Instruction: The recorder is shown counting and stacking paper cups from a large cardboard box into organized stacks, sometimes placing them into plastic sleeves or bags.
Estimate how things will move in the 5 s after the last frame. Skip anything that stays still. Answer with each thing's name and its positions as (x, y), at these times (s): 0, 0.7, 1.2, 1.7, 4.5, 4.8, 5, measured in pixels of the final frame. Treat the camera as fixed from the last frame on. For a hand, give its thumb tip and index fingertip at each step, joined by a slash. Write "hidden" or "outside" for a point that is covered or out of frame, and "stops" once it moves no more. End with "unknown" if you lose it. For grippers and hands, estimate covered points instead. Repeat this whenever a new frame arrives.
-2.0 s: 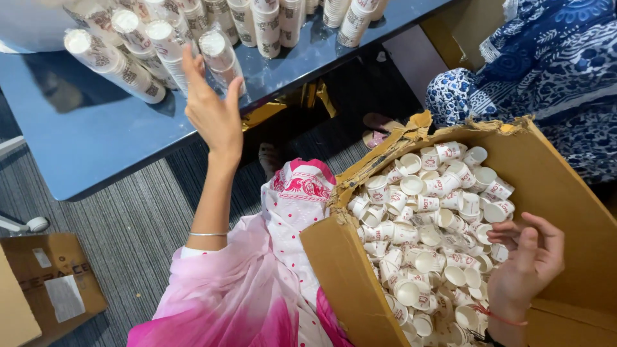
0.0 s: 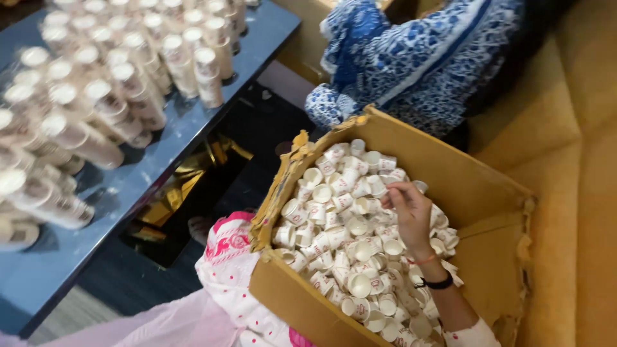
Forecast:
white woven sack: hidden hidden (375, 113) (377, 107) hidden (136, 288) (162, 272)
bunch of clear plastic sleeves: hidden hidden hidden hidden (351, 234) (388, 227) (388, 227)
right hand: (394, 189)/(388, 187) (436, 188)/(429, 183) (369, 170)/(372, 134) (319, 152)/(325, 131) (362, 214)/(360, 194) (322, 240)/(319, 230) (303, 260)/(291, 240)

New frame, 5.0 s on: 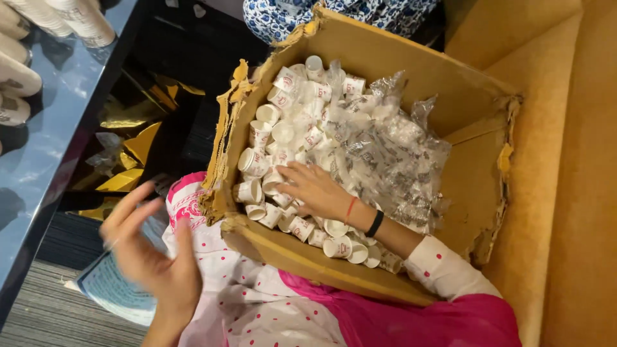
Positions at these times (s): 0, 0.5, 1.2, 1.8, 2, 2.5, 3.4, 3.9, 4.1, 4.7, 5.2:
stack of white paper cups: hidden hidden hidden (352, 122) (306, 81) (298, 77) (327, 107) (304, 90) (304, 88) (310, 98) (332, 119)
left hand: (193, 215)/(168, 203) (360, 131)/(349, 121) (305, 106)/(290, 108) (361, 129)/(360, 113) (317, 76)/(307, 77) (313, 75)/(307, 60) (342, 114)/(339, 85) (323, 86)/(314, 86) (323, 85)/(313, 86) (324, 87)/(321, 98) (349, 119)/(350, 116)
right hand: (295, 202)/(277, 184) (360, 185)/(351, 178) (283, 177)/(273, 158) (347, 136)/(364, 93) (314, 157)/(318, 144) (303, 163)/(289, 161) (342, 120)/(335, 124) (285, 169)/(283, 164) (287, 174)/(287, 171) (360, 136)/(358, 123) (353, 131)/(362, 91)

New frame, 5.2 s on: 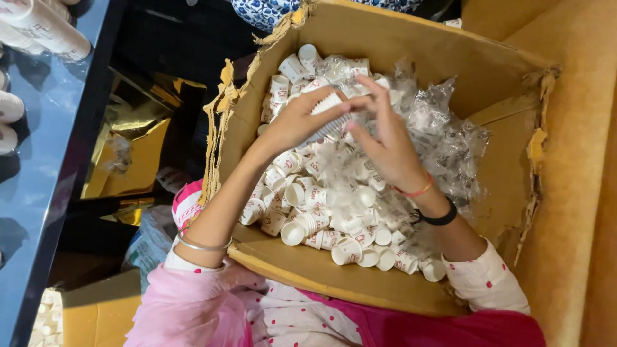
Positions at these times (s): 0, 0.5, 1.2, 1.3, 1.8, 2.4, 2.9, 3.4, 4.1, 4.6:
stack of white paper cups: (328, 114) (318, 102) (337, 116) (339, 118) (342, 138) (344, 123) (319, 106) (322, 154) (318, 132) (314, 125)
handful of paper cups: hidden hidden (410, 114) (387, 122) (374, 126) (375, 102) hidden hidden hidden hidden
handful of paper cups: hidden hidden hidden hidden hidden hidden hidden hidden (341, 184) (374, 108)
left hand: (346, 113)/(348, 109) (332, 90)/(331, 95) (352, 134)/(352, 104) (351, 142)/(353, 105) (357, 154)/(364, 96) (356, 132)/(359, 98) (333, 101)/(336, 78) (345, 148)/(356, 133) (341, 134)/(345, 112) (337, 123)/(347, 97)
right hand: (350, 127)/(358, 82) (316, 208)/(301, 181) (425, 106)/(405, 87) (400, 109)/(381, 95) (358, 127)/(368, 109) (385, 98)/(386, 108) (338, 155)/(338, 149) (327, 189)/(309, 180) (344, 206)/(323, 176) (380, 125)/(371, 82)

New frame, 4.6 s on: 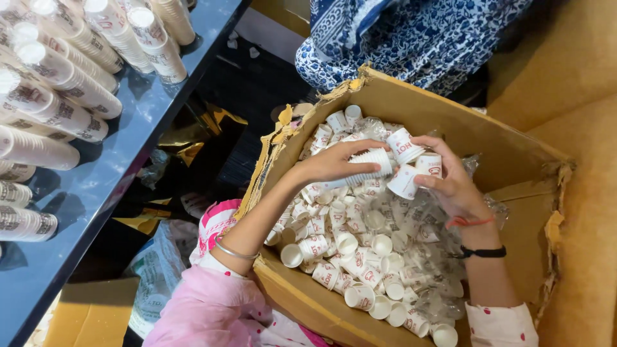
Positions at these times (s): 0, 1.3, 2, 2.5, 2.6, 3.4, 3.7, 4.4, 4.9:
stack of white paper cups: (357, 169) (363, 193) (365, 163) (367, 150) (367, 152) (370, 171) (360, 182) (362, 182) (351, 184)
handful of paper cups: (413, 164) (405, 198) hidden hidden hidden hidden hidden hidden hidden
left hand: (378, 171)/(389, 151) (373, 208)/(383, 191) (376, 151)/(380, 152) (364, 121)/(383, 145) (364, 120)/(382, 145) (377, 159)/(382, 167) (381, 172)/(387, 167) (385, 169)/(392, 169) (380, 167)/(379, 179)
right hand: (417, 179)/(413, 142) (385, 187)/(384, 148) (423, 150)/(403, 143) (337, 245)/(323, 225) (343, 251)/(321, 225) (430, 156)/(415, 155) (399, 168)/(382, 159) (422, 163)/(419, 156) (397, 212)/(389, 190)

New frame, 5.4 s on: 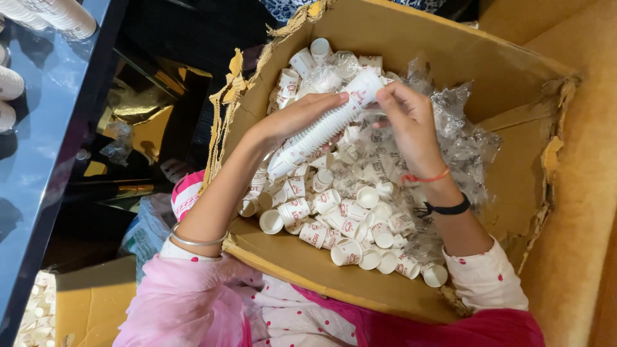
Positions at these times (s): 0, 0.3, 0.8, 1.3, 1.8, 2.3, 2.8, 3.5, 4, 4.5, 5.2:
stack of white paper cups: (323, 125) (307, 114) (328, 128) (373, 94) (395, 81) (383, 89) (382, 90) (405, 75) (422, 70) (438, 68) (379, 80)
single clear plastic sleeve: hidden hidden hidden hidden hidden hidden (307, 119) (327, 126) (345, 151) (370, 161) (332, 129)
left hand: (344, 97)/(353, 110) (316, 66)/(335, 87) (327, 79)/(345, 91) (319, 81)/(317, 78) (318, 116)/(317, 95) (329, 109)/(318, 54) (299, 70)/(306, 96) (327, 109)/(340, 94) (347, 139)/(350, 124) (347, 206)/(363, 184) (333, 128)/(339, 91)
right hand: (383, 91)/(373, 102) (354, 149)/(362, 116) (309, 166)/(361, 71) (357, 125)/(401, 48) (374, 107)/(434, 37) (365, 116)/(417, 43) (365, 118)/(415, 43) (367, 107)/(475, 65) (385, 96)/(490, 66) (398, 92)/(510, 67) (349, 113)/(436, 68)

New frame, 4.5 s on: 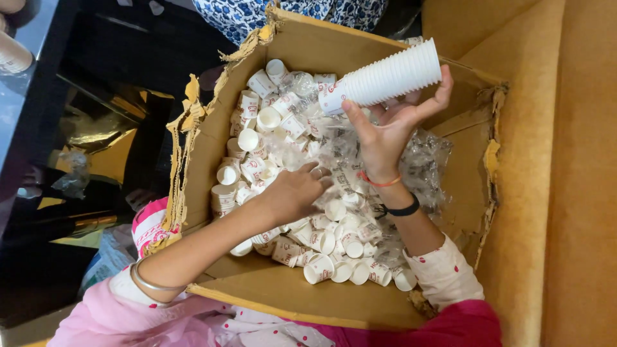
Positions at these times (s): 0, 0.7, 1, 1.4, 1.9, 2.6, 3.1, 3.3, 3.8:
stack of white paper cups: (381, 79) (330, 92) (306, 102) (297, 118) (297, 145) (286, 164) (306, 154) (300, 160) (319, 153)
single clear plastic sleeve: (333, 169) (291, 141) (286, 134) (292, 136) (297, 130) (287, 155) (304, 146) (298, 153) (318, 147)
left hand: (314, 215)/(328, 191) (293, 140)/(295, 104) (295, 137)/(300, 98) (294, 137)/(305, 94) (311, 134)/(303, 67) (311, 126)/(300, 103) (306, 113)/(293, 121) (303, 109)/(301, 121) (305, 115)/(309, 109)
right hand: (349, 102)/(441, 76) (306, 125)/(378, 79) (292, 133)/(325, 98) (308, 138)/(298, 118) (314, 122)/(303, 117) (307, 119)/(315, 73) (314, 112)/(307, 92) (303, 117)/(297, 92) (319, 101)/(320, 81)

